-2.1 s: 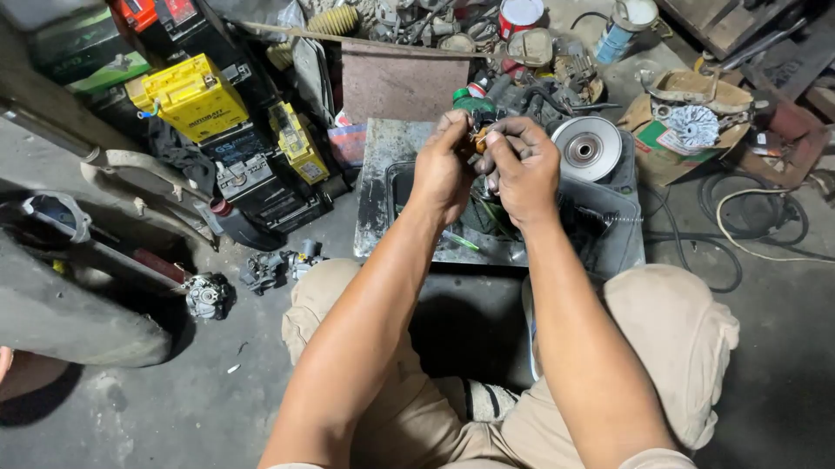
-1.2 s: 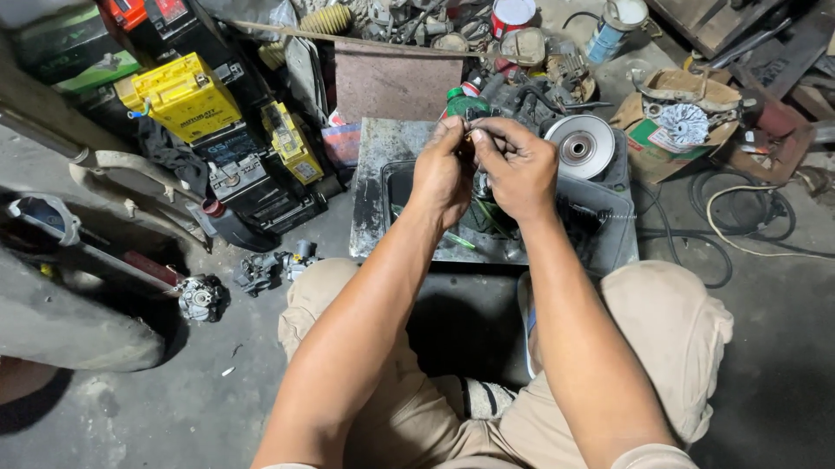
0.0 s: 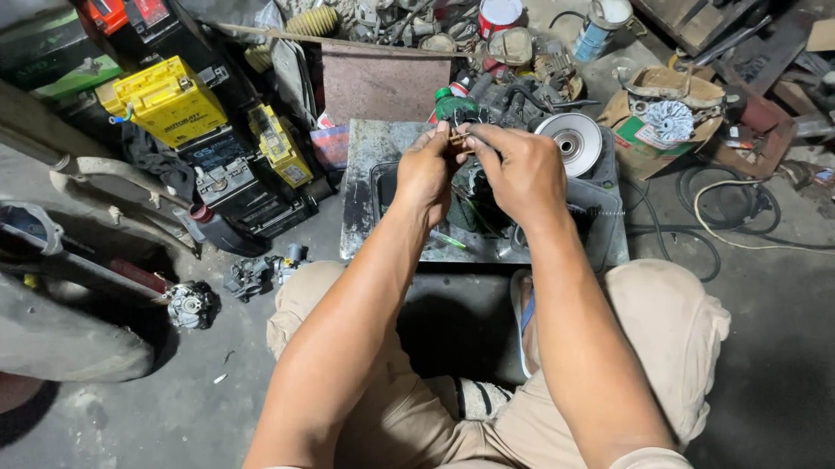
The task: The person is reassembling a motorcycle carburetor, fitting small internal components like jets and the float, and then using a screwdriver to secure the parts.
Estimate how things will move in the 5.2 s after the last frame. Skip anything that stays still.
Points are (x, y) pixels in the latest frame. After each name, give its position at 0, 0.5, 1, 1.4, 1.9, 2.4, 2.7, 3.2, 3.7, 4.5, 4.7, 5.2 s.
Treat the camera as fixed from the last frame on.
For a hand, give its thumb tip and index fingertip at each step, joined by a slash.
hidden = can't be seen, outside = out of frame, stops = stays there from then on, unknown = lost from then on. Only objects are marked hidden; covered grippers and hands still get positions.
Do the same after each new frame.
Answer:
orange carburetor float: (458, 141) (454, 135) (462, 133) (469, 139) (475, 144) (478, 140) (487, 138) (490, 139) (496, 140) (492, 144) stops
left hand: (448, 126)/(454, 130) (440, 125)/(447, 133) (436, 123)/(443, 132) (446, 128)/(450, 136) (450, 130)/(453, 141) (453, 128)/(457, 136) (454, 122)/(462, 126) (461, 127)/(467, 114) (476, 129)/(474, 115) (479, 138)/(476, 124) stops
right hand: (477, 140)/(468, 131) (467, 153)/(463, 122) (503, 129)/(488, 125) (454, 164)/(474, 122) (455, 156)/(472, 123) (457, 152)/(486, 130) (466, 155)/(493, 126) (471, 155)/(494, 135) (477, 156)/(501, 136) (472, 162)/(498, 145) stops

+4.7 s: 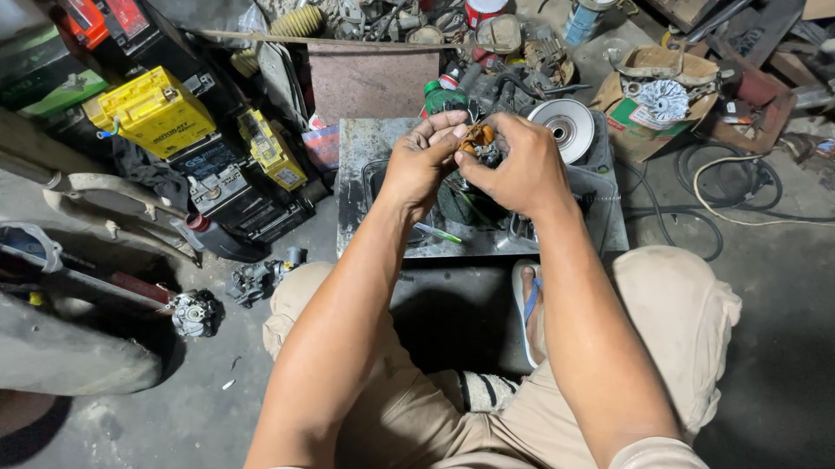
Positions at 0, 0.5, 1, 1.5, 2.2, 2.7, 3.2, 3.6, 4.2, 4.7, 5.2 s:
orange carburetor float: (479, 137) (478, 139) (481, 139) (497, 131) (525, 148) (515, 151) (509, 148) (502, 151) stops
metal carburetor body: hidden hidden hidden (490, 172) (490, 172) (499, 159) (494, 140) (491, 156) stops
left hand: (464, 131)/(463, 117) (465, 131)/(462, 117) (469, 134)/(464, 115) (450, 128)/(452, 123) (495, 206)/(477, 133) (497, 199)/(481, 141) (499, 184)/(478, 129) (499, 194)/(476, 126) stops
right hand: (458, 156)/(485, 138) (461, 157)/(482, 138) (464, 157)/(484, 135) (479, 153)/(502, 129) (505, 166)/(532, 154) (495, 168)/(528, 152) (487, 167)/(521, 151) (480, 172)/(517, 153) (476, 167)/(515, 152) (476, 166)/(516, 155) (474, 165)/(519, 160)

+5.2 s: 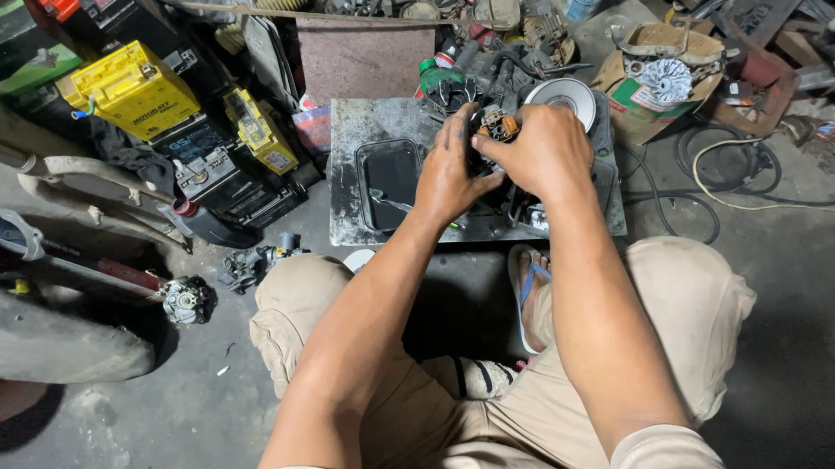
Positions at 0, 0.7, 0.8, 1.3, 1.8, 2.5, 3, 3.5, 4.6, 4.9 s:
right hand: (473, 144)/(520, 139) (478, 147)/(527, 153) (479, 143)/(528, 149) (473, 137)/(517, 137) (472, 138)/(517, 134) (473, 137)/(516, 133) (470, 138)/(513, 127) (509, 98)/(513, 100) (539, 86)/(522, 100) (549, 104)/(537, 86)

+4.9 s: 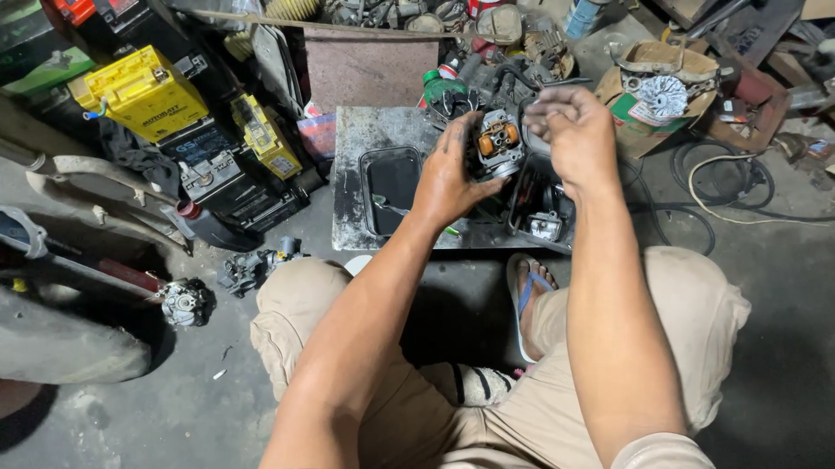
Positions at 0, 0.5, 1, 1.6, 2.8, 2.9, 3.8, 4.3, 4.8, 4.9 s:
left hand: (503, 181)/(480, 116) (496, 185)/(474, 114) (498, 184)/(477, 117) (500, 187)/(485, 117) (508, 190)/(497, 118) stops
right hand: (551, 115)/(539, 98) (521, 111)/(514, 104) (516, 114)/(510, 106) (508, 122)/(513, 121) (522, 114)/(533, 127) (522, 111)/(534, 130) (521, 116)/(532, 124) (523, 118)/(531, 127) (522, 120)/(530, 125) (525, 120)/(537, 128)

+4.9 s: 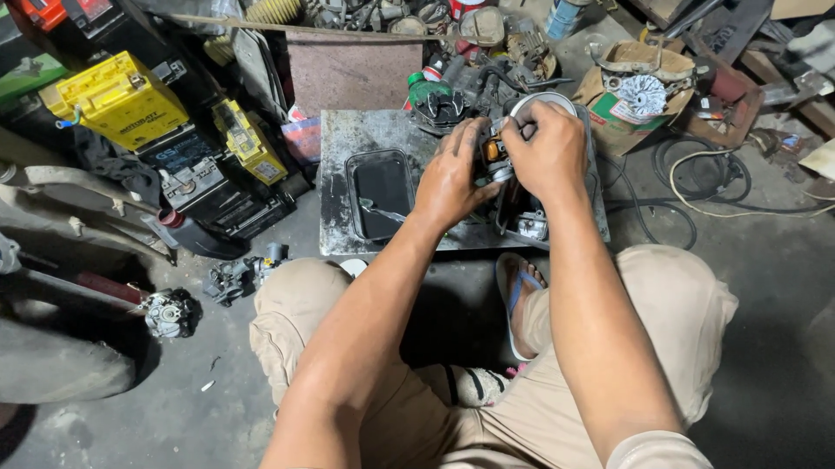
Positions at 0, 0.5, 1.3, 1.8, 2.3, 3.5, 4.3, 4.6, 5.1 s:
orange carburetor float: (493, 150) (526, 152) (503, 138) (508, 142) (495, 126) (427, 102) (431, 104) (424, 108) (429, 115)
metal carburetor body: (492, 158) (523, 160) (496, 148) (504, 149) (491, 135) (421, 113) (425, 116) (415, 119) (418, 120)
red and white handled screwdriver: hidden hidden hidden hidden (570, 115) (544, 32) (537, 43) (524, 73) (522, 88)
left hand: (499, 188)/(484, 117) (523, 193)/(518, 121) (502, 183)/(493, 113) (507, 186)/(492, 110) (498, 173)/(477, 101) (438, 152)/(404, 73) (434, 154)/(406, 77) (414, 157)/(403, 80) (413, 161)/(406, 94)
right hand: (509, 120)/(521, 128) (540, 116)/(552, 130) (532, 185)/(541, 172) (529, 195)/(537, 179) (571, 111)/(625, 80) (520, 39)/outside (533, 55)/outside (563, 47)/(564, 45) (557, 50)/(564, 98)

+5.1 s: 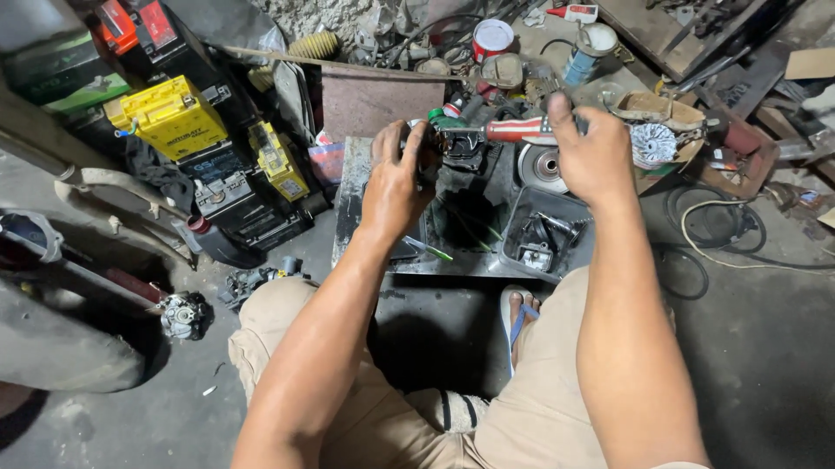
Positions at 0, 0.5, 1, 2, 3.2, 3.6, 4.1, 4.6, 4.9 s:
orange carburetor float: (440, 148) (445, 154) hidden hidden (432, 139) (433, 143) (453, 147) (541, 171) (566, 178)
metal carburetor body: (431, 152) (437, 160) (428, 156) (419, 150) (427, 149) (429, 153) (451, 156) (531, 176) (553, 184)
red and white handled screwdriver: (524, 130) (531, 119) (525, 136) (510, 135) (452, 215) (444, 224) (435, 238) (435, 238) hidden
left hand: (424, 189)/(421, 128) (445, 196)/(441, 134) (421, 197)/(445, 149) (417, 193)/(433, 143) (447, 179)/(399, 104) (448, 182)/(401, 106) (464, 185)/(420, 106) (538, 215)/(525, 118) (561, 217)/(558, 126)
right hand: (557, 100)/(564, 141) (556, 115)/(578, 95) (547, 121)/(557, 118) (537, 118)/(546, 136) (461, 225)/(465, 213) (450, 234)/(456, 227) (499, 150)/(497, 160) (553, 165)/(550, 165) (567, 183)/(572, 180)

